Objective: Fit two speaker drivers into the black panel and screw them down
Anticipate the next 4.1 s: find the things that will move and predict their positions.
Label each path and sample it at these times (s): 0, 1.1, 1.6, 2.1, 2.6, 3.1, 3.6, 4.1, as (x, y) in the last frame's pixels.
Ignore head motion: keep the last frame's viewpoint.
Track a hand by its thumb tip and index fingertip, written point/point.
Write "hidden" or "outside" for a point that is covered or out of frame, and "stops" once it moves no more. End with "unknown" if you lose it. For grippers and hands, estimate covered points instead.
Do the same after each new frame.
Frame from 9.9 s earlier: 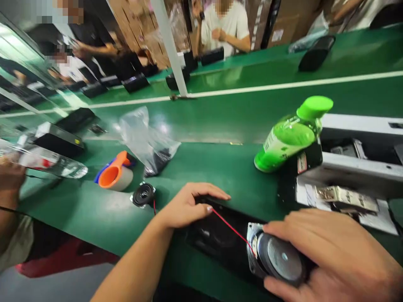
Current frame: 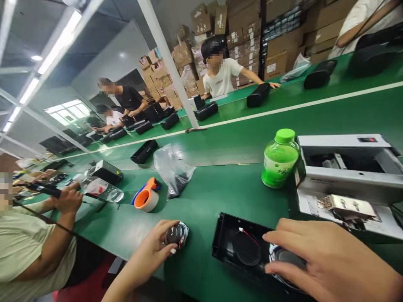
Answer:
round speaker driver with red wire: hidden (286, 261) (285, 259) (293, 268) (291, 268) (289, 265) (285, 261) (293, 263)
round speaker driver with red wire: (176, 235) (252, 247) (248, 245) (249, 243) stops
left hand: (176, 240)/(182, 222) (251, 269)/(252, 238) (249, 266)/(246, 241) (246, 257)/(250, 238) (246, 258)/(250, 240) (244, 258)/(248, 239) (240, 253)/(248, 237) (254, 253)/(272, 237)

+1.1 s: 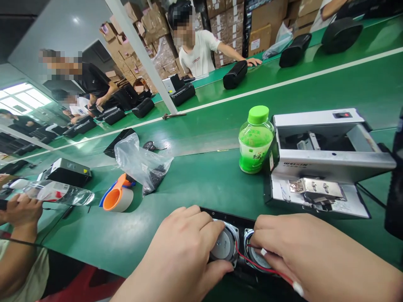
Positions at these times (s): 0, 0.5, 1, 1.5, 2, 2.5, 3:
black electric screwdriver: (396, 197) (396, 197) (396, 197) (396, 197) (396, 197) (396, 197) outside
left hand: (223, 264)/(224, 234) (224, 257)/(221, 232) (220, 250)/(224, 230) (220, 250)/(224, 232) (218, 251)/(222, 231) (215, 246)/(223, 228) (227, 246)/(244, 229)
right hand: (268, 245)/(270, 265) (266, 242)/(268, 260) (274, 269)/(271, 259) (281, 267)/(264, 260) (261, 268)/(265, 258) (270, 263)/(271, 263) (386, 175)/outside

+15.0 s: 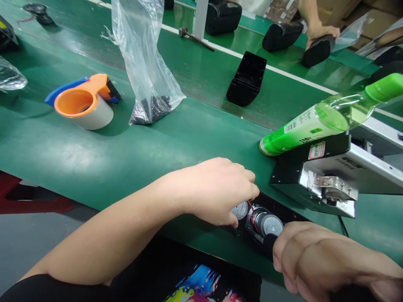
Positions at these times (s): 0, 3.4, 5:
round speaker driver with red wire: (240, 209) hidden (233, 204)
left hand: (234, 221)/(240, 203) (273, 210)/(250, 204) (223, 213)/(238, 196)

